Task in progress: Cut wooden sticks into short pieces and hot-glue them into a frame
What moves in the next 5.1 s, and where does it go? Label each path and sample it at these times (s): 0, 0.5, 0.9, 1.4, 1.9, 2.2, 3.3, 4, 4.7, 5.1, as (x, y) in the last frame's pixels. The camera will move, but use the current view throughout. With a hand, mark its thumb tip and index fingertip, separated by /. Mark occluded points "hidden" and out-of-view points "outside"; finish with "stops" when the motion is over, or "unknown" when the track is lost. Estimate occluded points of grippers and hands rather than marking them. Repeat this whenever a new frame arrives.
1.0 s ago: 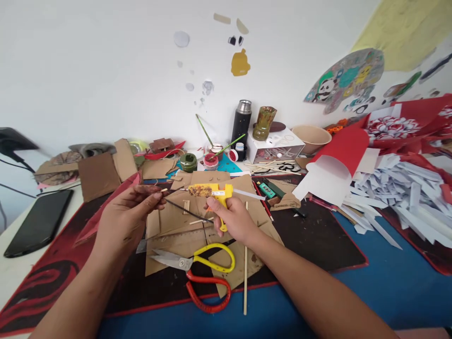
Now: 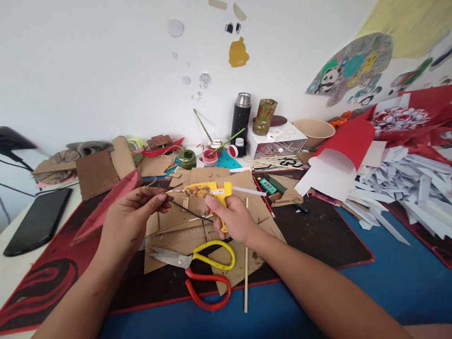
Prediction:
yellow hot glue gun: (216, 192) (216, 192) (222, 186) (223, 186) (228, 181) (225, 183) (216, 192) stops
short wooden stick piece: (169, 192) (170, 192) (201, 219) (207, 227) (221, 254) (220, 258) (170, 192) stops
left hand: (171, 194)/(167, 195) (171, 194)/(166, 194) (201, 220)/(198, 220) (208, 228)/(204, 230) (222, 251)/(218, 256) (214, 247)/(211, 256) (169, 195)/(166, 196) stops
right hand: (203, 195)/(210, 213) (204, 194)/(209, 212) (216, 183)/(206, 200) (219, 181)/(205, 199) (227, 176)/(207, 193) (221, 178)/(207, 195) (204, 194)/(208, 214) stops

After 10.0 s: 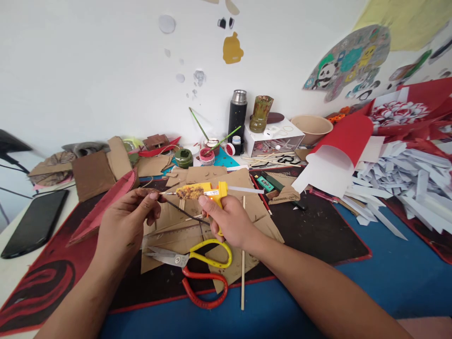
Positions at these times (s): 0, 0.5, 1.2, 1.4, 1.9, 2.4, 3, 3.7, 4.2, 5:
yellow hot glue gun: (211, 192) (211, 192) (212, 191) (212, 191) (218, 186) (220, 184) (219, 185) (219, 185) (225, 183) (222, 183)
short wooden stick piece: (162, 193) (163, 193) (166, 192) (166, 192) (165, 193) (178, 185) hidden hidden hidden hidden
left hand: (162, 193)/(160, 199) (161, 194)/(160, 199) (165, 197)/(163, 197) (165, 197)/(162, 197) (163, 196)/(160, 195) (176, 195)/(175, 199) (180, 194)/(176, 197) unknown
right hand: (197, 194)/(206, 215) (197, 193)/(205, 215) (198, 191)/(206, 213) (198, 192)/(206, 212) (205, 184)/(206, 204) (209, 181)/(207, 200) (207, 184)/(206, 201) (205, 183)/(206, 202) (214, 175)/(211, 197) (211, 179)/(209, 198)

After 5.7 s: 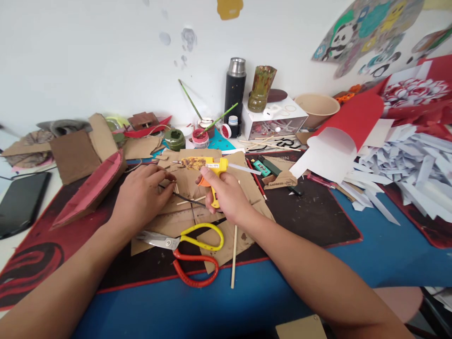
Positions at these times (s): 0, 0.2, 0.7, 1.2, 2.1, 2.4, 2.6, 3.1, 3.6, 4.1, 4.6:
yellow hot glue gun: (213, 168) (212, 168) (212, 168) (210, 170) (209, 171) (208, 171) (207, 172) (207, 172) (206, 173) stops
short wooden stick piece: hidden hidden hidden (163, 168) (173, 172) (173, 172) (174, 172) (172, 170) (162, 171) hidden hidden
left hand: (173, 181)/(174, 184) (173, 181)/(173, 183) (174, 180)/(173, 180) (160, 178)/(161, 175) (174, 177)/(174, 176) (175, 178)/(174, 175) (175, 178)/(174, 175) (172, 176)/(173, 176) (159, 183)/(164, 178) (172, 197)/(175, 182) (173, 196)/(174, 185)
right hand: (199, 163)/(199, 184) (198, 164)/(198, 185) (198, 165)/(197, 184) (198, 165)/(198, 185) (196, 168)/(197, 186) (194, 169)/(195, 187) (194, 169)/(195, 187) (195, 170)/(195, 188) (194, 171)/(196, 188) stops

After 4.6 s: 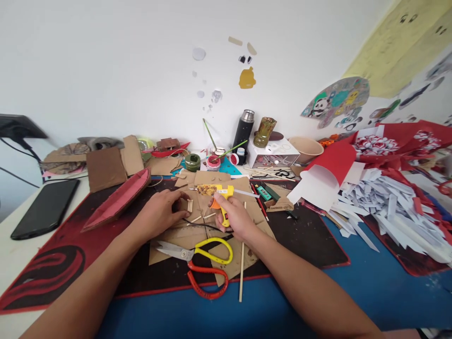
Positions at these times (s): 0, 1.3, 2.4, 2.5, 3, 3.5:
left hand: (188, 211)/(189, 201) (191, 198)/(188, 200) stops

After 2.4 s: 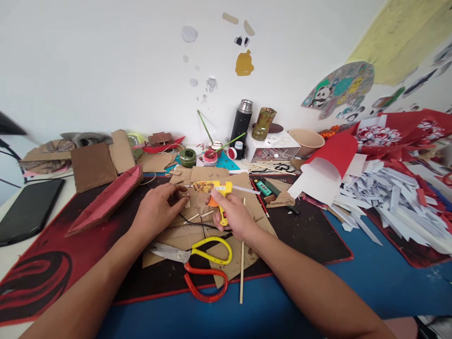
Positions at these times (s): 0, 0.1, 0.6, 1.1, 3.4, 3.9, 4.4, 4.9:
yellow hot glue gun: (218, 190) (218, 190) (218, 191) (218, 191) (229, 184) (226, 184) (223, 186) (221, 189)
right hand: (210, 188)/(205, 203) (210, 188)/(205, 203) (209, 190)/(206, 205) (208, 190)/(204, 205) (223, 179)/(219, 192) (220, 181)/(219, 193) (217, 184)/(212, 197) (215, 187)/(205, 204)

